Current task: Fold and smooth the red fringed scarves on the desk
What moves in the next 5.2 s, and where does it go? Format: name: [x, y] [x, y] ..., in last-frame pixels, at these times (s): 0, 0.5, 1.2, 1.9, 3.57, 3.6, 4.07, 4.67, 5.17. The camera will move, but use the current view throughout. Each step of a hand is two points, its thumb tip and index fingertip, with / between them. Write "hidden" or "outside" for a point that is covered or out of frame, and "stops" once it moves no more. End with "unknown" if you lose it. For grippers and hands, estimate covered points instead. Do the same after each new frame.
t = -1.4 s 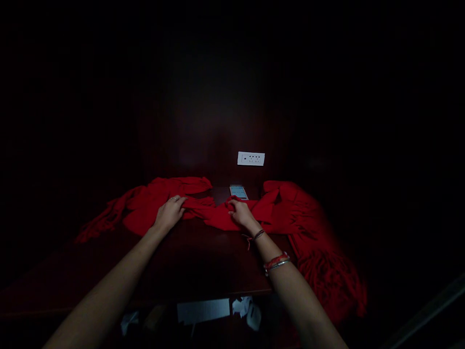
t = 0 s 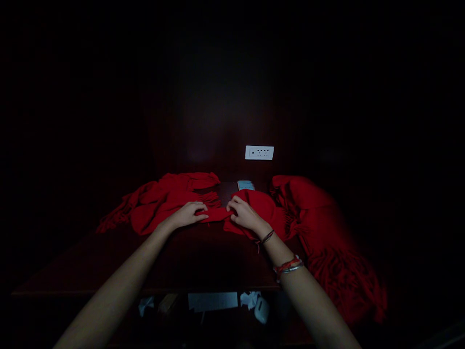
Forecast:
red fringed scarf: [217, 211] [217, 209] [216, 208] [221, 209] [231, 212] [231, 213] [225, 214] [230, 209] [226, 216]
left hand: [209, 215]/[209, 213] [212, 205]/[214, 205] [168, 191]/[165, 179] [192, 198]/[194, 182] [204, 195]/[200, 189] [204, 197]/[200, 189] [209, 195]/[205, 185] [193, 194]/[199, 187] [213, 207]/[217, 203]
right hand: [232, 215]/[225, 210] [223, 212]/[225, 212] [249, 213]/[243, 201] [252, 215]/[252, 200] [282, 196]/[279, 192] [279, 196]/[276, 191] [239, 220]/[237, 212] [270, 189]/[269, 187] [243, 212]/[245, 212]

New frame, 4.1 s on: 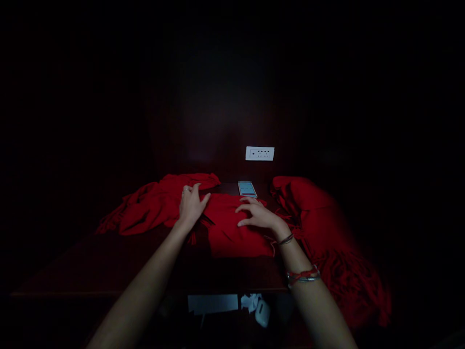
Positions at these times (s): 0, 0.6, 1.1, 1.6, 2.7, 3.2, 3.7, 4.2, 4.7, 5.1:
left hand: [209, 196]/[205, 186] [193, 194]/[199, 188] [213, 208]/[217, 204] [219, 200]/[218, 190] [189, 192]/[190, 181] [226, 218]/[232, 213] [214, 200]/[213, 209] [197, 201]/[200, 195] [216, 211]/[212, 203] [189, 199]/[189, 196]
right hand: [239, 221]/[237, 213] [271, 190]/[269, 188] [243, 213]/[245, 213] [261, 198]/[259, 189] [249, 209]/[243, 210] [243, 208]/[238, 200] [265, 198]/[259, 196] [254, 200]/[249, 199] [230, 210]/[228, 200] [264, 190]/[262, 188]

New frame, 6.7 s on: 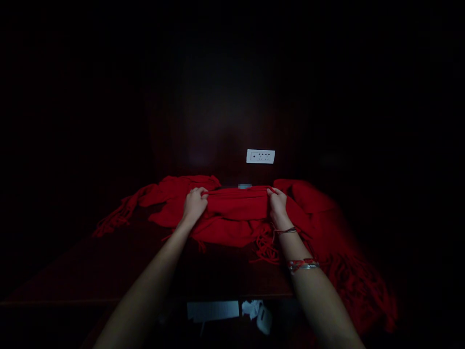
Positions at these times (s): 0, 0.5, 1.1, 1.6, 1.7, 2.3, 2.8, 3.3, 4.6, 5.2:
red fringed scarf: [232, 211] [235, 224] [234, 218] [234, 229] [234, 230] [233, 226] [238, 219] [235, 230] stops
left hand: [205, 197]/[208, 196] [231, 207]/[229, 205] [211, 206]/[213, 194] [229, 210]/[226, 205] [228, 211]/[226, 205] [222, 202]/[217, 190] [215, 184]/[215, 186] [229, 206]/[227, 205] unknown
right hand: [266, 191]/[265, 188] [246, 206]/[248, 204] [260, 199]/[258, 190] [244, 209]/[242, 210] [247, 202]/[245, 204] [249, 197]/[252, 184] [271, 187]/[267, 187] [238, 208]/[239, 202] [259, 204]/[258, 197] [255, 200]/[253, 206]

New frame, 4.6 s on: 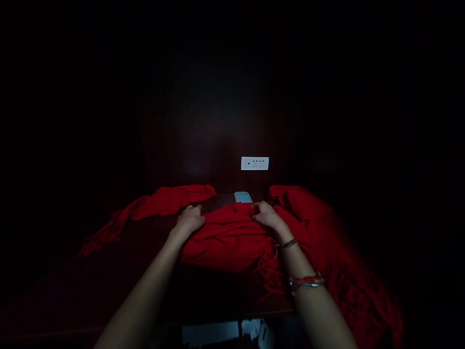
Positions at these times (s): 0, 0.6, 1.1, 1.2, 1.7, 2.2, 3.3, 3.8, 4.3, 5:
red fringed scarf: [229, 236] [228, 238] [228, 229] [231, 220] [231, 237] [263, 220] [161, 242] [157, 248] [203, 216] [212, 202]
right hand: [255, 212]/[253, 205] [250, 208]/[248, 214] [263, 199]/[261, 199] [276, 199]/[275, 196] [236, 211]/[227, 203] [304, 158]/[303, 156] [179, 260]/[193, 232] [188, 220]/[188, 222] [257, 155]/[264, 149] [317, 158]/[324, 156]

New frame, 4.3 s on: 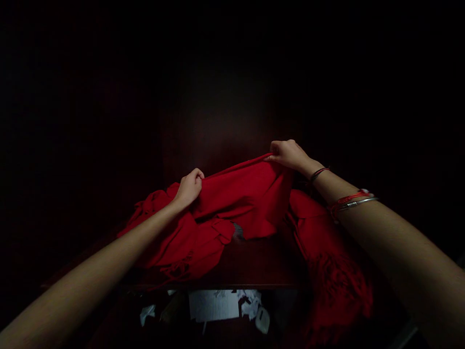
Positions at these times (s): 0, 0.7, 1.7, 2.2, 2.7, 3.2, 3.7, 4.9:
red fringed scarf: [218, 206] [225, 195] [231, 202] [229, 205] [221, 219] [209, 222] [198, 205] [199, 194]
left hand: [199, 179]/[206, 179] [183, 177]/[187, 164] [170, 166]/[174, 166] [178, 170]/[181, 169] [176, 205]/[180, 206] [196, 252]/[211, 229] [123, 212]/[130, 217] [193, 143]/[191, 147]
right hand: [266, 158]/[271, 154] [315, 164]/[321, 163] [330, 167]/[332, 167] unknown

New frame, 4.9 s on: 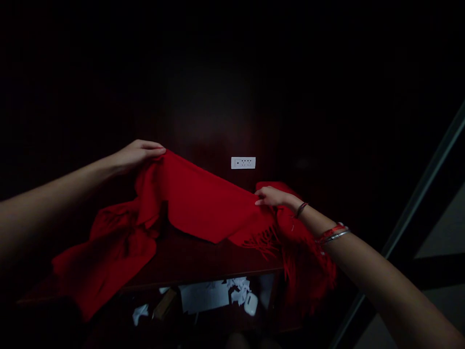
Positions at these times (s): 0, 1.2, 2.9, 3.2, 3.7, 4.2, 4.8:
red fringed scarf: [178, 199] [210, 211] [180, 225] stops
left hand: [166, 150]/[166, 153] [194, 181]/[189, 183] [230, 226]/[233, 227] [225, 222]/[234, 223] [248, 225]/[247, 203] [241, 212]/[242, 208] [249, 218]/[248, 209]
right hand: [257, 202]/[255, 203] [282, 179]/[285, 182] unknown

